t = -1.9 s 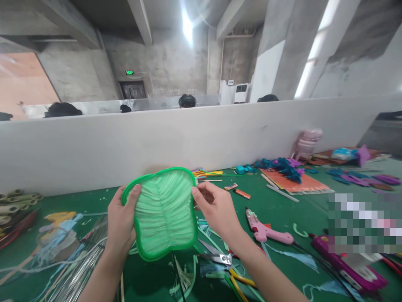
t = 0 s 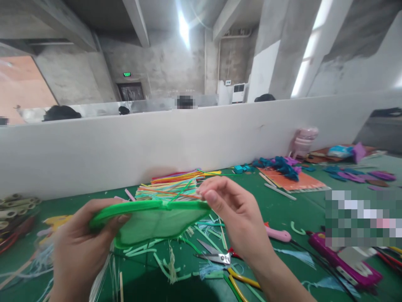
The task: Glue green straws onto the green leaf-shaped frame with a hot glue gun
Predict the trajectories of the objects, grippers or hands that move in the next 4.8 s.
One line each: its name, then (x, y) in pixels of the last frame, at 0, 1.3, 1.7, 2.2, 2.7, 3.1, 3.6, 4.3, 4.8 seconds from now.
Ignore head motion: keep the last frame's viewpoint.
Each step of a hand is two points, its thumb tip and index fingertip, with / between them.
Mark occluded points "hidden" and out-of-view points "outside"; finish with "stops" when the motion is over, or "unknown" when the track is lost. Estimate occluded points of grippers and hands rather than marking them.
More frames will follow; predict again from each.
green leaf-shaped frame: (157, 221) (160, 272) (169, 274) (193, 250) (194, 244) (194, 244) (198, 237) (176, 235) (183, 248)
pink hot glue gun: (274, 233) (274, 233) (274, 233) (274, 233) (274, 233) (274, 233) (274, 233) (259, 227) (268, 224)
left hand: (126, 210)/(120, 206) (159, 223)/(156, 225) (164, 217)/(163, 217) (162, 260)/(164, 244) (161, 254)/(167, 259) (165, 268)/(170, 265) (168, 263)/(179, 266) (156, 246)/(156, 244) (166, 257)/(166, 248)
right hand: (204, 189)/(203, 198) (176, 218)/(174, 212) (181, 230)/(183, 233) (209, 231)/(216, 231) (203, 234)/(217, 236) (203, 230)/(216, 234) (210, 227)/(220, 228) (260, 230)/(255, 225) (270, 230)/(265, 219)

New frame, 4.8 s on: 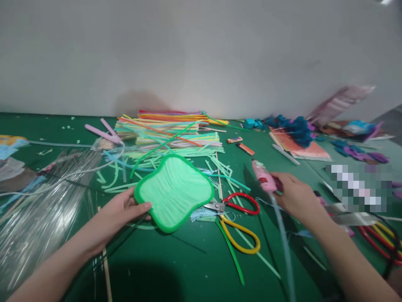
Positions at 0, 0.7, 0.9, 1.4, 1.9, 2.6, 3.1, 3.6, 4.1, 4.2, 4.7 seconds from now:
green leaf-shaped frame: (174, 192) (188, 210) (167, 175) (202, 222) (207, 225) stops
pink hot glue gun: (266, 180) (305, 176) (304, 176) (305, 177) (293, 182) (278, 188) (286, 189) (282, 190) (282, 196) (288, 196) (304, 199)
bent green fuzzy straw: (161, 145) (161, 145) (161, 145) (161, 145) (160, 144) (129, 133) (133, 137) stops
green fuzzy straw: (230, 249) (230, 249) (230, 249) (230, 249) (230, 249) (230, 249) (230, 249) (177, 182) (179, 186) (186, 183) (228, 61)
left hand: (154, 201)/(154, 189) (158, 209)/(163, 199) (141, 185)/(142, 176) (175, 222)/(177, 212) (147, 164)/(144, 156) (133, 156)/(130, 145) (165, 170)/(167, 162) (164, 182)/(166, 172) (163, 181)/(165, 170) (158, 167)/(160, 156) (86, 76)/(71, 83)
right hand: (269, 185)/(266, 176) (277, 176)/(273, 189) (276, 179)/(271, 191) (278, 180)/(273, 191) unknown

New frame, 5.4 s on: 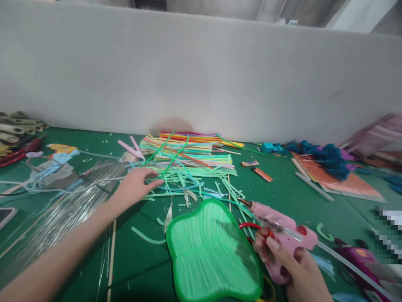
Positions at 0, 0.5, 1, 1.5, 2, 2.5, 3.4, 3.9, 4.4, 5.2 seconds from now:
pink hot glue gun: (281, 233) outside (279, 207) (290, 204) (269, 207) (273, 211) (281, 215) (342, 204) (289, 206) (308, 223)
green fuzzy straw: (175, 157) (226, 169) (220, 212) (201, 205) (227, 213) (205, 214) (205, 199) (202, 178) (198, 188) (231, 214)
left hand: (160, 180)/(157, 173) (191, 195)/(186, 216) (214, 217)/(200, 238) (196, 207)/(187, 189) (215, 212)/(221, 212) (176, 188)/(169, 206) (165, 190)/(160, 199) (164, 171)/(159, 180) (156, 182)/(151, 192) (209, 214)/(206, 202)
right hand: (263, 235)/(257, 249) (305, 209)/(308, 225) (228, 210)/(253, 215) (235, 211)/(257, 215) (227, 216)/(246, 220) (232, 215)/(249, 222) (243, 213)/(255, 219) (274, 197)/(287, 204) (241, 205)/(244, 209) (243, 214)/(251, 218)

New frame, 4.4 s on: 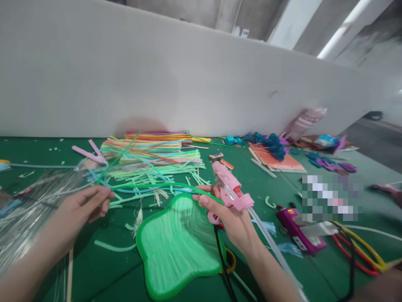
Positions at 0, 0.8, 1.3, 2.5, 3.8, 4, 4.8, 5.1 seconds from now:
pink hot glue gun: (230, 187) (239, 197) (243, 200) (234, 166) (216, 164) stops
green fuzzy straw: (158, 185) (185, 203) (191, 203) (121, 171) stops
bundle of multicolored fuzzy straws: (158, 136) (158, 136) (158, 136) hidden (153, 116) (159, 114) (145, 133) (147, 126)
left hand: (118, 187)/(114, 199) (171, 208)/(171, 198) (181, 208)/(181, 214) unknown
right hand: (198, 194)/(204, 197) (198, 201)/(208, 204) (205, 202)/(220, 209) (237, 181)/(233, 179) (160, 127)/(160, 119) (164, 122)/(166, 114) (149, 144)/(149, 129) (150, 134)/(152, 126)

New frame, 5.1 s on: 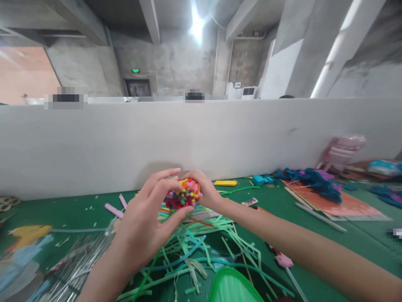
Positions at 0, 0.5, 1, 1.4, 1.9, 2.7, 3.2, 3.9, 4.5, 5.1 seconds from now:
bundle of multicolored fuzzy straws: (184, 192) (187, 185) (186, 179) (196, 169) (243, 138) (199, 182) (198, 183) (201, 183) (234, 163) (211, 172)
green fuzzy straw: hidden hidden hidden (163, 178) (118, 201) hidden hidden hidden hidden hidden
green fuzzy straw: hidden hidden hidden hidden hidden hidden hidden hidden (165, 178) (189, 200)
left hand: (185, 202)/(181, 189) (177, 196)/(180, 195) (167, 190)/(169, 188) (140, 180)/(141, 182) (114, 197)/(114, 205) (178, 194)/(185, 193) (176, 195)/(180, 189) (176, 196)/(181, 201) (126, 186)/(120, 193) (173, 186)/(172, 180)
right hand: (180, 191)/(180, 181) (183, 187)/(183, 177) (187, 179)/(188, 169) (201, 169)/(202, 160) (240, 146)/(245, 139) (202, 179)/(198, 171) (204, 182)/(197, 173) (200, 181)/(199, 172) (230, 166)/(230, 158) (214, 174)/(214, 165)

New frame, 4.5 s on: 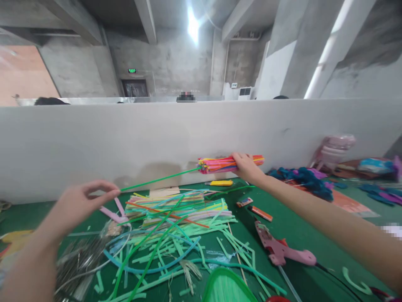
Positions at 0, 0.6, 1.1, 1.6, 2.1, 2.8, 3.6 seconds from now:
bundle of multicolored fuzzy straws: (229, 164) (206, 173) (197, 185) (198, 187) (198, 186) (197, 188) (212, 173)
green fuzzy straw: (160, 180) (183, 202) hidden hidden hidden hidden hidden
left hand: (119, 189)/(113, 196) (166, 188)/(166, 182) (178, 196)/(182, 197) (180, 198)/(185, 200) (186, 202)/(191, 203) (180, 199)/(183, 203) (95, 177)/(98, 172)
right hand: (225, 166)/(225, 158) (210, 175)/(209, 165) (205, 186)/(200, 176) (199, 186)/(198, 176) (199, 186)/(198, 176) (198, 187)/(197, 177) (215, 177)/(214, 169)

